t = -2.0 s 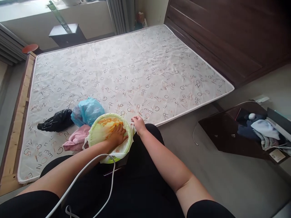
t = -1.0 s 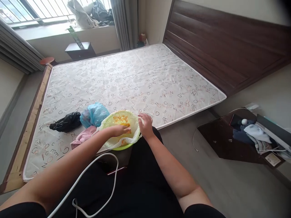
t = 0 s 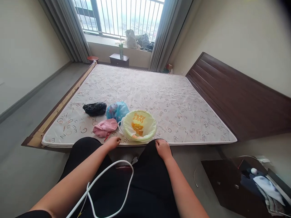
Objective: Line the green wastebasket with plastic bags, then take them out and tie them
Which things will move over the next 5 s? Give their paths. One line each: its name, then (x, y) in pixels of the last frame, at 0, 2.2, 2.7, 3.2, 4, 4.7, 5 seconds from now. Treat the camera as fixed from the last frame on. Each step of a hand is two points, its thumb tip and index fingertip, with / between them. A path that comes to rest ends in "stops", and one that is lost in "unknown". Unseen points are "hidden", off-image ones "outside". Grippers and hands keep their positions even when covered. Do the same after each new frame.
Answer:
green plastic wastebasket: (138, 128) (138, 128) (138, 128) (138, 128) (144, 123) (141, 130) (144, 132)
white plastic bag with orange print: (138, 125) (138, 125) (138, 125) (138, 125) (144, 119) (140, 126) (143, 128)
black plastic bag: (95, 109) (131, 115) hidden hidden (141, 130) stops
left hand: (120, 139)/(122, 139) (125, 120)/(126, 115) unknown
right hand: (156, 142)/(154, 142) (157, 138)/(155, 140) (158, 136)/(156, 138) (154, 133)/(154, 132) (166, 123)/(164, 119) (153, 130)/(155, 126) (157, 135)/(156, 129)

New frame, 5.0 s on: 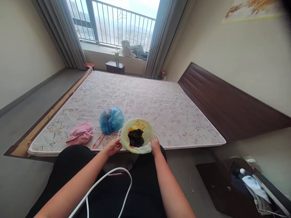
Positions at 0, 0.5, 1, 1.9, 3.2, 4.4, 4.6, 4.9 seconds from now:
green plastic wastebasket: (137, 137) (133, 138) (130, 141) (132, 134) stops
white plastic bag with orange print: (137, 133) (134, 133) (134, 137) (122, 131) (134, 137) (134, 137) (134, 135) (130, 136)
left hand: (122, 138)/(120, 139) (125, 134)/(127, 134) (133, 142)/(136, 143) (99, 123)/(98, 114) (137, 123)/(135, 125) (139, 131)/(140, 132) (136, 126)/(136, 127) (135, 125)/(132, 124)
right hand: (151, 139)/(150, 134) (147, 141)/(148, 134) (145, 142)/(146, 138) (143, 131)/(145, 128) (134, 119)/(134, 112) (138, 120)/(133, 119) (140, 124)/(138, 124) (132, 133)/(130, 132)

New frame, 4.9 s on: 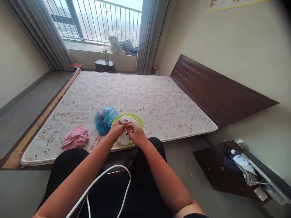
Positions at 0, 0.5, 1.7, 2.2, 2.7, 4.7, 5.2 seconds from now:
white plastic bag with orange print: (126, 133) (127, 134) (128, 129) (117, 106) (77, 109) (83, 118) (83, 118)
pink cloth: (75, 138) (75, 138) (75, 138) (75, 138) (75, 138) (75, 138) (82, 130)
left hand: (129, 122)/(127, 122) (123, 128)/(128, 128) (121, 145)/(122, 138) unknown
right hand: (127, 130)/(126, 130) (129, 123)/(126, 122) (140, 112)/(142, 113) (94, 126)/(91, 124) (134, 132)/(133, 132) (143, 135)/(143, 134) (145, 135)/(145, 134)

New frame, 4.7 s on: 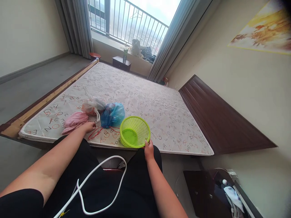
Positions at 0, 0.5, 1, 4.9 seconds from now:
green plastic wastebasket: (135, 133) (136, 132) (134, 130) (148, 127)
pink cloth: (75, 122) (87, 117) (100, 112) (74, 116)
right hand: (146, 140)/(145, 139) (149, 140)/(148, 139) (146, 138)/(146, 137) (157, 136)/(161, 135)

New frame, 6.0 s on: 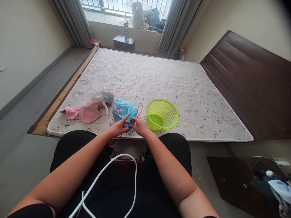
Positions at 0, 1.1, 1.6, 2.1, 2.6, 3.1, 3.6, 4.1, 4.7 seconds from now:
blue drawstring plastic bag: (125, 112) (123, 111) (123, 111) (122, 111) (122, 111) (125, 114) (125, 114) (124, 114) (124, 119)
left hand: (129, 129)/(130, 114) (128, 120)/(127, 115) (126, 123)/(126, 120) (125, 122)/(121, 123) (124, 120)/(125, 116) (116, 114)/(116, 113) (118, 110)/(118, 111) (119, 113)/(120, 112) (126, 123)/(129, 116)
right hand: (130, 124)/(130, 121) (128, 119)/(129, 119) (128, 121)/(125, 117) (130, 121)/(126, 119) (126, 119)/(125, 115) (141, 109)/(141, 111) (138, 108)/(138, 107) (125, 119)/(127, 112) (139, 106)/(133, 108)

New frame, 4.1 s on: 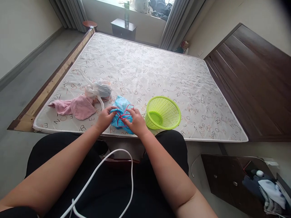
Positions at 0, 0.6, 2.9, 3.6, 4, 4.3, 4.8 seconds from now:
blue drawstring plastic bag: (122, 113) (122, 118) (123, 118) (120, 117) (120, 117) (116, 114) (122, 117)
left hand: (117, 111)/(117, 109) (123, 122)/(127, 114) unknown
right hand: (123, 119)/(125, 110) (140, 105)/(132, 107) (133, 110)/(134, 107) (124, 122)/(128, 107) (128, 118)/(125, 116) (133, 112)/(130, 112) (138, 109)/(140, 107)

